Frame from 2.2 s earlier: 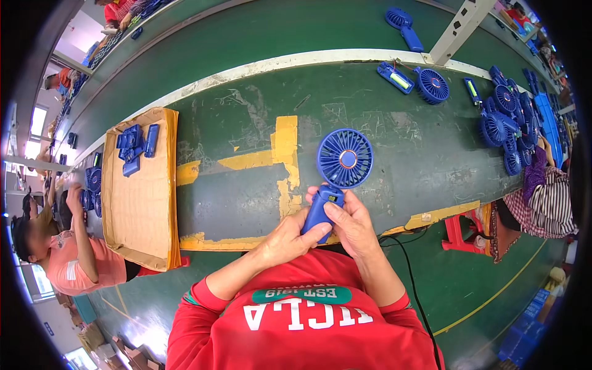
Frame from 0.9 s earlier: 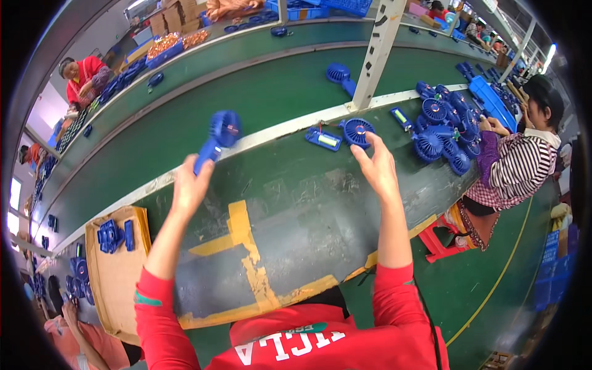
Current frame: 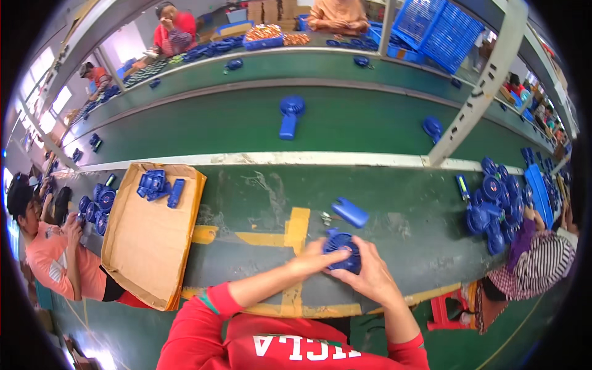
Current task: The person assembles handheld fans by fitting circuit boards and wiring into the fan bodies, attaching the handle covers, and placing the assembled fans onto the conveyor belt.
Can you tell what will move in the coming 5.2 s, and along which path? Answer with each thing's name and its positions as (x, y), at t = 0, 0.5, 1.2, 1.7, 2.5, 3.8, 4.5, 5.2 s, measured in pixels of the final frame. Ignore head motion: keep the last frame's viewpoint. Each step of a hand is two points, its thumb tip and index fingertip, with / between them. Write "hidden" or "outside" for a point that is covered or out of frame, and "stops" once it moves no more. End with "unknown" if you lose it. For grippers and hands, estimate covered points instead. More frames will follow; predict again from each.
blue handheld fan: (343, 240) (292, 268) (288, 278) (294, 269) (307, 275) (305, 278) (306, 277) (318, 263)
left hand: (347, 254)/(346, 248) (286, 287)/(279, 261) (270, 282)/(274, 229) (288, 250)/(289, 221) (305, 259)/(309, 233) (305, 263)/(312, 237) (309, 262)/(312, 234) (325, 292)/(326, 277)
right hand: (342, 269)/(361, 238) (317, 237)/(322, 210) (320, 263)/(306, 269) (314, 284)/(309, 282) (314, 296)/(310, 284) (306, 293)/(302, 292) (308, 292)/(303, 295) (319, 278)/(313, 275)

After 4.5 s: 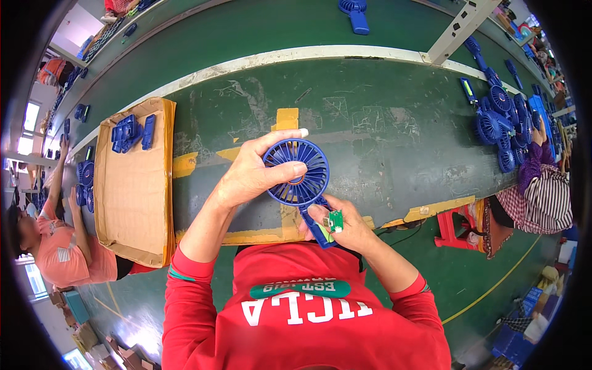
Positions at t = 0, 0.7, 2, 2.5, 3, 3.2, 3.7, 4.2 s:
blue handheld fan: (303, 189) (316, 170) stops
left hand: (304, 169)/(304, 136) (330, 207)/(328, 188) (315, 191)/(311, 187) (318, 189)/(316, 186) (322, 191)/(321, 183) (319, 189)/(318, 180) (312, 189)/(310, 177) (308, 189)/(309, 180)
right hand: (310, 209)/(304, 214) (320, 190)/(313, 188) (321, 184)/(315, 180) (323, 185)/(315, 180) (322, 185)/(314, 180) (322, 185)/(314, 181) (337, 167)/(313, 176) (333, 172)/(317, 179)

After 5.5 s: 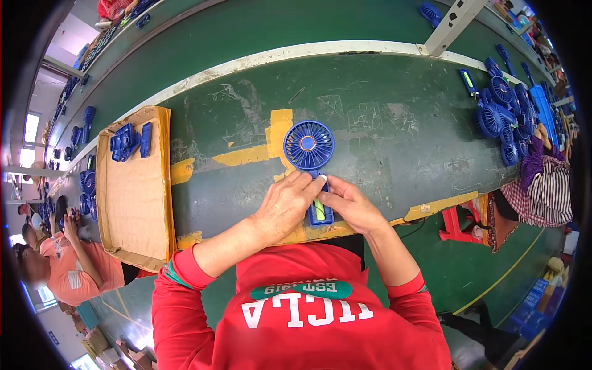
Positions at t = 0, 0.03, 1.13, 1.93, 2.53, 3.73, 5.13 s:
blue handheld fan: (313, 169) (312, 170) (317, 169) (317, 168) (314, 167) (319, 169) (324, 160)
blue handle cover: (146, 139) (146, 139) (146, 139) (146, 139) (146, 139) (146, 139) (221, 164)
left hand: (306, 199)/(323, 176) (306, 197)/(323, 172) (297, 207)/(305, 192) (310, 190)/(309, 183) (304, 195)/(317, 181) (309, 199)/(307, 192) (209, 144)/(211, 146)
right hand: (317, 196)/(308, 183) (318, 192)/(308, 183) (319, 172)/(313, 180) (321, 172)/(313, 180) (315, 193)/(309, 178) (324, 175)/(315, 178) (331, 165)/(322, 168)

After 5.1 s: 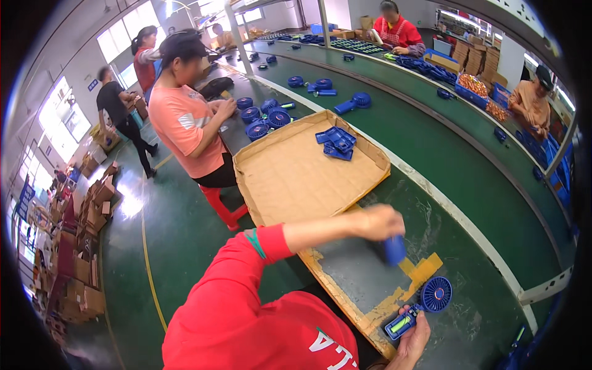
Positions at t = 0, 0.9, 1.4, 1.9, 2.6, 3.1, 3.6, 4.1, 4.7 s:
blue handle cover: (394, 248) (387, 281) (395, 282) (395, 282) (385, 286) (407, 313) (409, 318) (407, 318) (413, 320)
left hand: (400, 229)/(395, 230) (370, 293)/(384, 266) (387, 306)/(395, 291) (398, 313)/(402, 309) (370, 295)/(374, 275) (385, 324)/(400, 299) (387, 329)/(403, 304) (384, 331)/(397, 307) (397, 328)/(391, 321)
right hand: (423, 312)/(415, 308) (417, 311)/(409, 308) (416, 311)/(409, 307) (414, 311)/(409, 307) (418, 316)/(409, 306) (410, 321)/(411, 305) (408, 324)/(410, 304) (401, 326)/(409, 304) (412, 318)/(415, 306)

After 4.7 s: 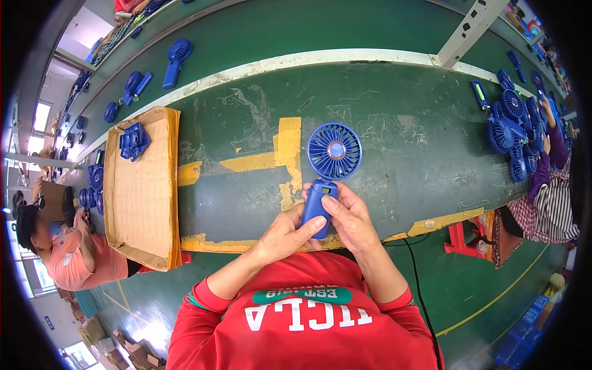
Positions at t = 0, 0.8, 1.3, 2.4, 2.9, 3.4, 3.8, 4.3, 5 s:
blue handheld fan: (328, 177) (337, 183) (336, 173) (272, 8) stops
blue handle cover: (319, 209) (321, 216) (324, 207) (267, 20) stops
blue handheld fan: (136, 86) (136, 86) (136, 86) (136, 86) (136, 86) (114, 60) (70, 91) (315, 143) (336, 183)
blue handheld fan: (487, 104) (487, 104) (487, 104) (479, 107) (481, 115) (467, 99) stops
left hand: (323, 221)/(317, 214) (323, 227)/(317, 218) (326, 219)/(324, 217) (284, 67)/(273, 51) (190, 73)/(183, 66) (197, 71)/(184, 66) (205, 70)/(202, 61) (302, 195)/(301, 186) (339, 179)/(336, 135)
right hand: (324, 199)/(318, 182) (328, 207)/(324, 184) (328, 197)/(322, 180) (462, 119)/(462, 114) (469, 134)/(473, 126) (386, 105)/(387, 96) (324, 126)/(322, 112) (323, 177)/(324, 161) (305, 215)/(315, 199)

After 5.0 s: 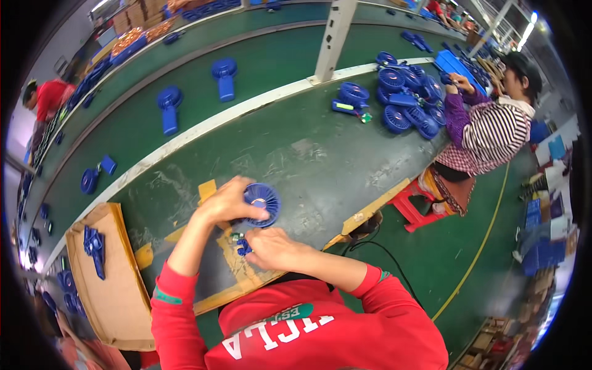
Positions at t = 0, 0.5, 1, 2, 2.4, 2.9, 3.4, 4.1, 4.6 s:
blue handheld fan: (256, 217) (196, 213) (217, 226) (232, 225) stops
left hand: (264, 215)/(251, 181) (193, 199)/(195, 190) (227, 209)/(223, 200) (250, 243)/(246, 232) (242, 240)/(238, 237) (241, 240)/(239, 240) (242, 239)/(239, 239) (248, 250)/(250, 232) (249, 248)/(254, 229)
right hand: (252, 256)/(255, 240) (260, 219)/(258, 225) (249, 242)/(246, 242) (255, 230)/(251, 236) (259, 226)/(251, 234) (261, 219)/(250, 232) (260, 224)/(250, 233) (259, 236)/(250, 233) (257, 241)/(249, 233)

